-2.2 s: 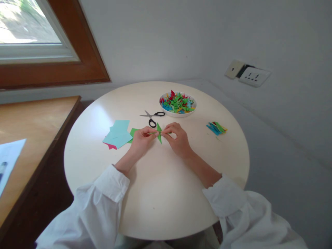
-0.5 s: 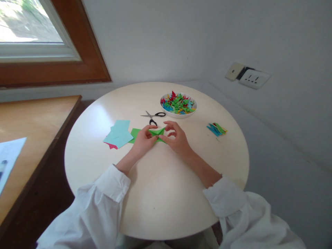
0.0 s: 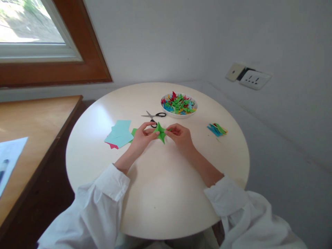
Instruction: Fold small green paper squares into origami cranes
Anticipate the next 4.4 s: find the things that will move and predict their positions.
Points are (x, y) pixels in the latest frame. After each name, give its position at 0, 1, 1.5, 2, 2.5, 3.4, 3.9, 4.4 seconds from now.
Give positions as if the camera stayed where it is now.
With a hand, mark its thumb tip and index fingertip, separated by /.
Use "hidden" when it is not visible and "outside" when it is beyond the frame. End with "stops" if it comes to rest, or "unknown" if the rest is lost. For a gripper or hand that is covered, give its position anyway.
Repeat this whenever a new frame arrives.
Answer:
left hand: (161, 132)/(157, 125) (161, 133)/(159, 130) (159, 133)/(158, 132) (163, 133)/(158, 128) (162, 133)/(157, 128) (161, 131)/(159, 130) (154, 127)/(158, 129) (154, 126)/(158, 127)

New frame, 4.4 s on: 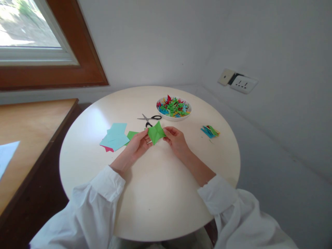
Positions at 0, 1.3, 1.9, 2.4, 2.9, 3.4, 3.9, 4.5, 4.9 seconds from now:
left hand: (150, 128)/(153, 129) (146, 128)/(150, 131) (152, 130)/(154, 132) (154, 131)/(154, 131) (152, 132)/(153, 131) stops
right hand: (163, 130)/(164, 130) (161, 134)/(160, 128) (161, 135)/(161, 126) (160, 135)/(167, 116) (159, 133)/(165, 126) (157, 138)/(157, 133) (158, 137)/(156, 136) (158, 135)/(158, 134) (159, 134)/(158, 131)

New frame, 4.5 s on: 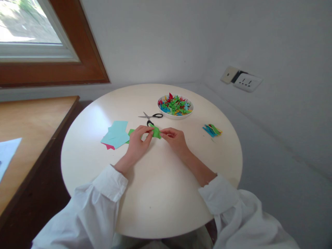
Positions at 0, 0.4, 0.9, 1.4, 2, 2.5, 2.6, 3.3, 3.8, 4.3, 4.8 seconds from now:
left hand: (153, 134)/(156, 130) (154, 134)/(154, 131) (155, 134)/(154, 134) (155, 135)/(155, 136) (154, 135)/(154, 137) (153, 137)/(156, 136) (153, 137)/(156, 135) (156, 136)/(158, 136) (158, 135)/(157, 135) (156, 135)/(156, 134) (156, 135)/(154, 133)

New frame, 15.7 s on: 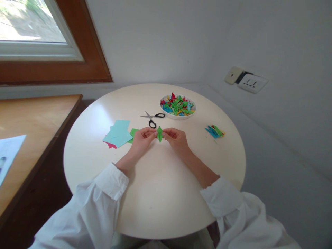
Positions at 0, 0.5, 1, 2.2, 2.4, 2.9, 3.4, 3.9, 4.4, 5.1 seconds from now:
right hand: (161, 133)/(161, 134) (162, 134)/(165, 133) (164, 133)/(160, 130) (162, 134)/(161, 131) (162, 134)/(160, 132) (161, 134)/(159, 133) (161, 133)/(160, 134) (161, 135)/(162, 138) (158, 136)/(159, 140) (157, 139)/(164, 144)

